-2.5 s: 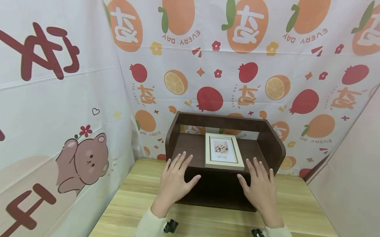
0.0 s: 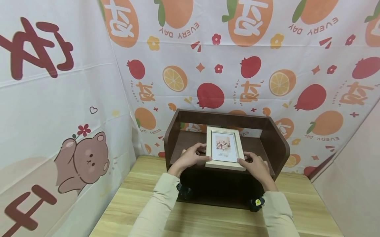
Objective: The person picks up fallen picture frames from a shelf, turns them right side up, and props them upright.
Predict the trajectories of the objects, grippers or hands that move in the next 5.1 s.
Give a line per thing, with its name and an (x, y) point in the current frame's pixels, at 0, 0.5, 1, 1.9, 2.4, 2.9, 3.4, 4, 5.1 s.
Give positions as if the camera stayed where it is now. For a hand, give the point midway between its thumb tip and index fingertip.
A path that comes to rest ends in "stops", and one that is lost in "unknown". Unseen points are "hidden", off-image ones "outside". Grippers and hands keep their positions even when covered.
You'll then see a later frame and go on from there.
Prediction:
cream picture frame with flower photo: (224, 147) (224, 146) (224, 144) (226, 139) (226, 139) (228, 138) (229, 140) stops

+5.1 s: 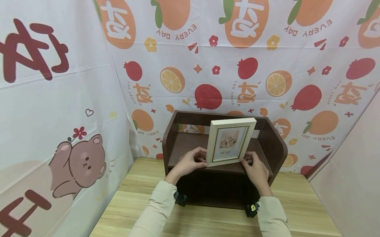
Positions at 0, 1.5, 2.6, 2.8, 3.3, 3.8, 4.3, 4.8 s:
left hand: (199, 160) (204, 166) stops
right hand: (232, 156) (233, 155) (237, 151) (238, 145) (231, 130) (217, 126) (213, 128) (213, 129)

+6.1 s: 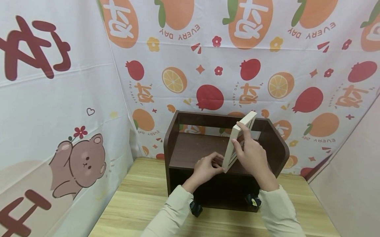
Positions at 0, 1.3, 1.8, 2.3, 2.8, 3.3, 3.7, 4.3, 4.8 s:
cream picture frame with flower photo: (239, 141) (247, 141) (249, 142) (251, 141) (249, 141) (251, 141) (251, 141) (249, 141) (244, 141)
left hand: (216, 165) (227, 167) (231, 168) (234, 169) (235, 170) (234, 169) (230, 167) (221, 165) (213, 162)
right hand: (225, 131) (238, 131) (243, 132) (245, 131) (248, 131) (248, 131) (248, 131) (245, 131) (236, 132)

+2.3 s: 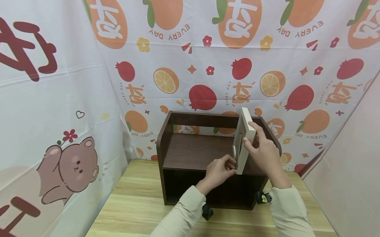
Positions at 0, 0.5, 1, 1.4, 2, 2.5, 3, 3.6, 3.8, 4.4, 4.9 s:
cream picture frame with flower photo: (243, 140) (242, 140) (243, 140) (243, 140) (242, 140) (237, 140) (233, 141) stops
left hand: (227, 168) (228, 169) (228, 168) (223, 167) (215, 164) (206, 162) (204, 163) (204, 161) (204, 160) (203, 158) (202, 157)
right hand: (237, 131) (240, 130) (241, 130) (240, 130) (237, 130) (228, 132) (220, 133) (217, 134) (218, 132) (216, 132) (214, 131)

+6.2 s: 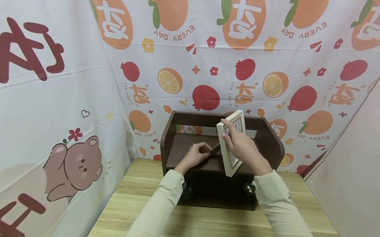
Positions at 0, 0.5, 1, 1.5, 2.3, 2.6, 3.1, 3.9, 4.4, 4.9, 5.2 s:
cream picture frame with flower photo: (232, 142) (232, 143) (232, 143) (232, 143) (233, 143) (233, 143) (233, 142) (231, 143) (229, 143) (226, 143) (223, 142)
left hand: (201, 153) (201, 152) (199, 153) (204, 160) (215, 163) (216, 163) (214, 162) (208, 160) (203, 158) (198, 156) (195, 155)
right hand: (211, 128) (210, 127) (211, 127) (211, 128) (213, 125) (214, 124) (214, 124) (218, 121) (223, 120) (227, 120) (230, 120)

